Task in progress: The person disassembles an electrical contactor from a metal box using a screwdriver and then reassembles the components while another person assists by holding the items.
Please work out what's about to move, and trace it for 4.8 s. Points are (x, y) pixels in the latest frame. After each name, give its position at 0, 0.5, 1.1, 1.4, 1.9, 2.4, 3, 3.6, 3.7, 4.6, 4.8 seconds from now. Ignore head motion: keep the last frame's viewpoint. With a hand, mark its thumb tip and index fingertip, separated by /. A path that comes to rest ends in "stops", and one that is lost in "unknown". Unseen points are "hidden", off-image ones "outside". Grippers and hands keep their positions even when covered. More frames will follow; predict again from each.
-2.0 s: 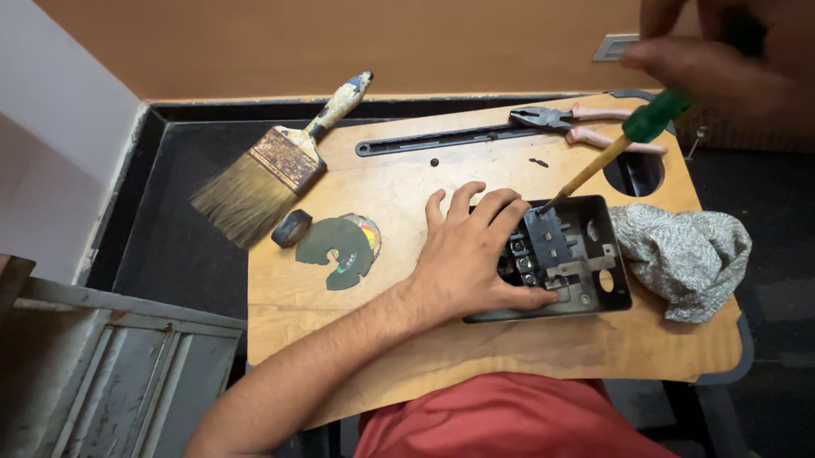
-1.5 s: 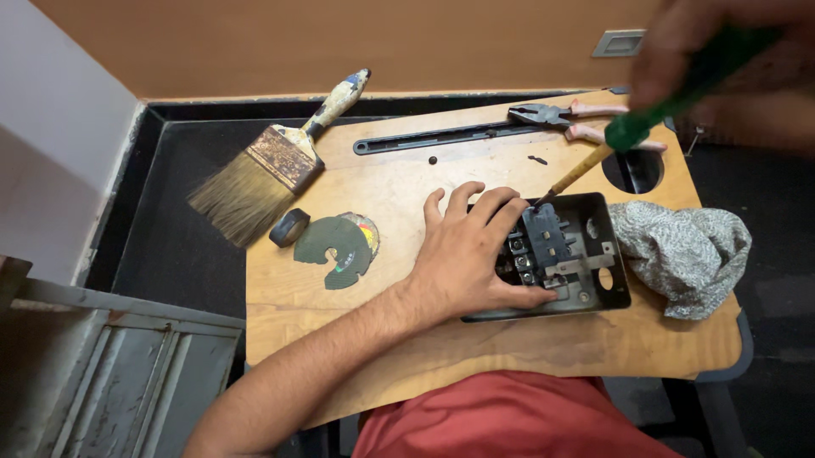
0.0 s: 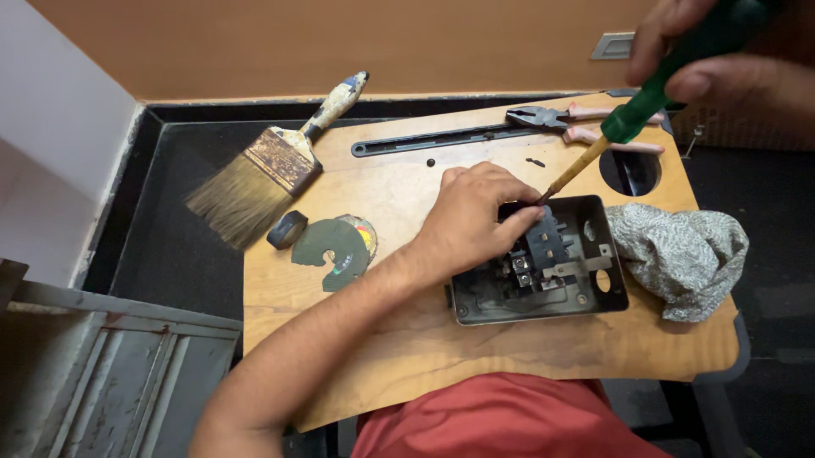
green-handled screwdriver: (619, 129) (622, 126) (603, 124) (614, 121) (616, 116) (609, 118) (607, 121) (609, 124) (605, 123) (618, 128) (607, 122)
left hand: (538, 218)/(535, 203) (534, 213)/(530, 210) (584, 173)/(590, 148) (601, 164)/(611, 145) (611, 167)/(609, 145) (607, 167)/(608, 137) (607, 169)/(596, 145) (605, 178)/(579, 168) (602, 178)/(574, 168) (596, 177)/(598, 165) (595, 172)/(578, 159)
right hand: (674, 85)/(660, 37) (708, 59)/(684, 63) (630, 29)/(626, 39) (665, 68)/(640, 62) (662, 62)/(664, 21) (639, 85)/(662, 11) (643, 127)/(650, 63) (620, 136)/(622, 68) (611, 123)/(620, 57) (642, 142)/(597, 84) (580, 158)/(587, 92)

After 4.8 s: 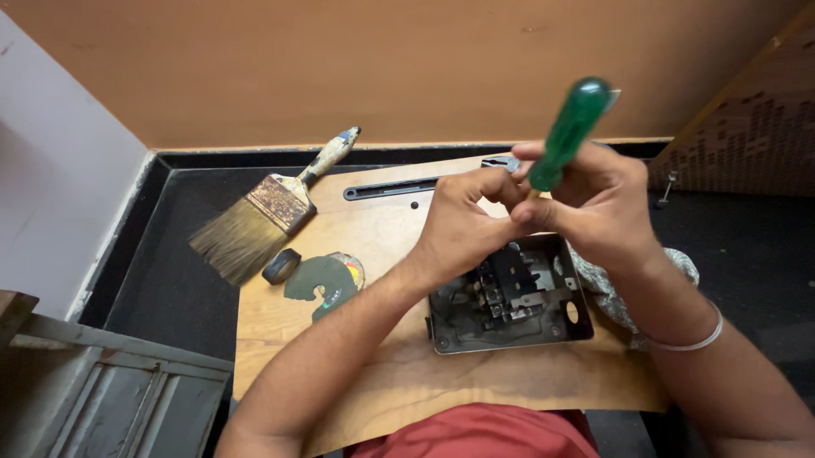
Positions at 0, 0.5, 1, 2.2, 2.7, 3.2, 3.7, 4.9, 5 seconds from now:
green-handled screwdriver: (544, 176) (540, 164) (534, 157) (416, 154) (416, 155) (426, 151) (587, 196) (631, 250) (625, 250)
small dark screw: hidden hidden hidden (546, 208) (491, 200) (476, 224) hidden hidden hidden
flat metal strip: (544, 298) (544, 298) (544, 298) (544, 298) (544, 298) (544, 298) (544, 298) (484, 317) (484, 318)
left hand: (539, 218)/(526, 206) (528, 213)/(539, 184) (522, 218)/(532, 199) (408, 205)/(411, 207) (406, 203)/(409, 207) (417, 207)/(421, 207) (529, 275)/(533, 249) (463, 328)/(441, 321) (464, 326)/(450, 313)
right hand: (522, 207)/(524, 151) (545, 180)/(533, 132) (535, 184)/(521, 167) (556, 209)/(547, 197) (500, 203)/(494, 196) (532, 152)/(528, 142) (582, 202)/(590, 134) (658, 247)/(660, 185) (648, 251)/(647, 176)

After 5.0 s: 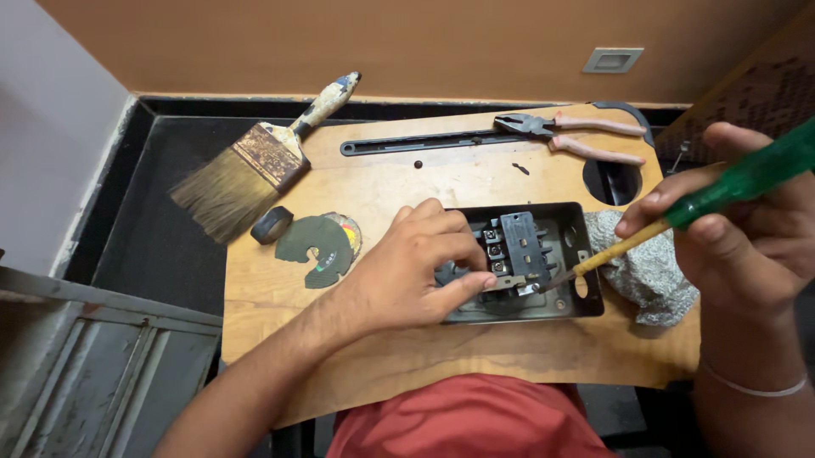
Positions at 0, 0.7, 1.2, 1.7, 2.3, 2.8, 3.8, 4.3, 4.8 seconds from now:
green-handled screwdriver: (680, 215) (668, 221) (621, 234) (620, 236) (625, 254) (613, 247) (626, 258) (685, 254) (657, 270)
left hand: (487, 288)/(471, 275) (519, 290)/(515, 273) (562, 294)/(563, 272) (557, 300)/(561, 267) (560, 302)/(571, 277) (554, 298)/(572, 276) (547, 291)/(579, 281) (549, 304)/(561, 260) (537, 297)/(538, 225)
right hand: (709, 217)/(722, 130) (695, 224)/(707, 118) (581, 271)/(592, 206) (573, 268)/(583, 239) (592, 278)/(594, 236) (586, 273)/(599, 237) (575, 269)/(599, 262) outside/(726, 237) outside/(724, 269)

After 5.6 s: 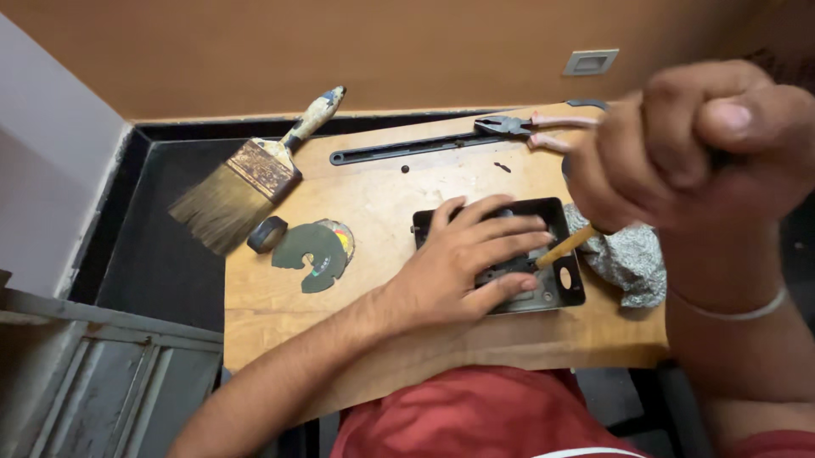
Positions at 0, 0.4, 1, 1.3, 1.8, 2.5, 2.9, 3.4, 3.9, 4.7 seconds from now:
green-handled screwdriver: (599, 226) (586, 220) (580, 242) (577, 234) (580, 238) (592, 242) (589, 242) (640, 244) (590, 221) (598, 251)
left hand: (528, 291)/(542, 242) (547, 293)/(542, 266) (544, 295)/(544, 274) (547, 300)/(542, 261) (546, 290)/(551, 271) (548, 287)/(555, 271) (545, 285)/(557, 274) (534, 307)/(541, 264) (505, 303)/(509, 218) (505, 303)/(513, 220)
right hand: (749, 137)/(724, 206) (589, 136)/(633, 119) (620, 300)/(648, 170) (557, 264)/(572, 222) (624, 242)/(582, 188) (592, 238)/(611, 198) (585, 237)/(612, 200) (743, 227)/(654, 206) (701, 119)/(637, 178) (760, 96)/(716, 181)

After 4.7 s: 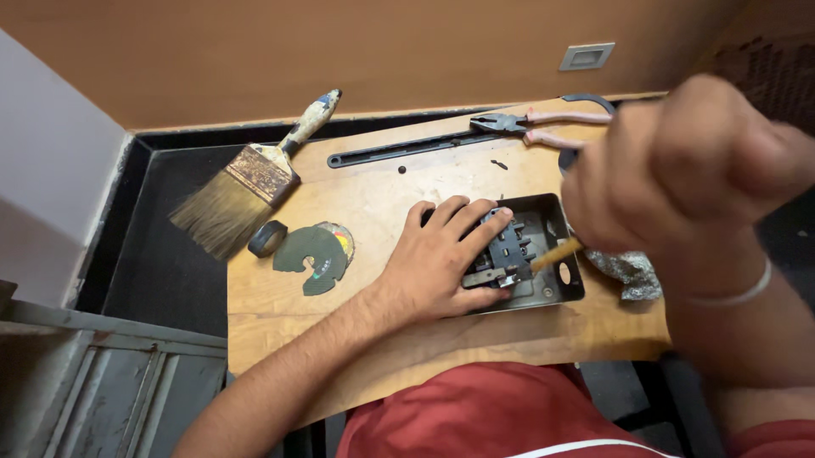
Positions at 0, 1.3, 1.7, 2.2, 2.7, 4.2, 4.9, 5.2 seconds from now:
green-handled screwdriver: (583, 240) (568, 241) (576, 225) (567, 222) (573, 254) (576, 234) (583, 225) (587, 229)
left hand: (499, 297)/(504, 214) (564, 273)/(558, 257) (565, 268)/(572, 248) (560, 262)/(568, 241) (559, 280)/(569, 268) (554, 267)/(559, 251) (550, 296)/(541, 249) (503, 297)/(491, 269)
right hand: (734, 79)/(697, 167) (724, 115)/(671, 204) (671, 160)/(593, 192) (621, 217)/(620, 108) (637, 236)/(621, 178) (605, 231)/(616, 123) (693, 188)/(589, 165) (715, 199)/(605, 201)

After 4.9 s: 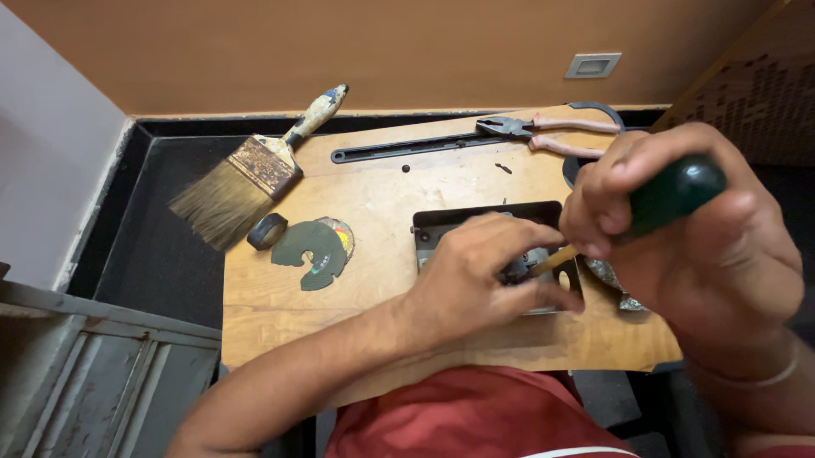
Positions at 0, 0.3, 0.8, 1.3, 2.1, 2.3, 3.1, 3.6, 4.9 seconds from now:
green-handled screwdriver: (605, 232) (609, 236) (605, 256) (581, 224) (572, 233) (572, 216) (579, 244) (584, 242) (589, 253)
left hand: (560, 301)/(553, 253) (509, 300)/(499, 270) (507, 303)/(497, 277) (510, 301)/(498, 272) (508, 305)/(502, 287) (508, 304)/(500, 286) (552, 290)/(561, 275) (563, 284)/(560, 263) (564, 292)/(561, 268)
right hand: (726, 200)/(612, 171) (748, 213)/(627, 209) (746, 248)/(642, 221) (685, 204)/(615, 247) (676, 132)/(643, 216) (661, 158)/(620, 141) (675, 219)/(624, 207) (658, 224)/(619, 186) (652, 244)/(632, 180)

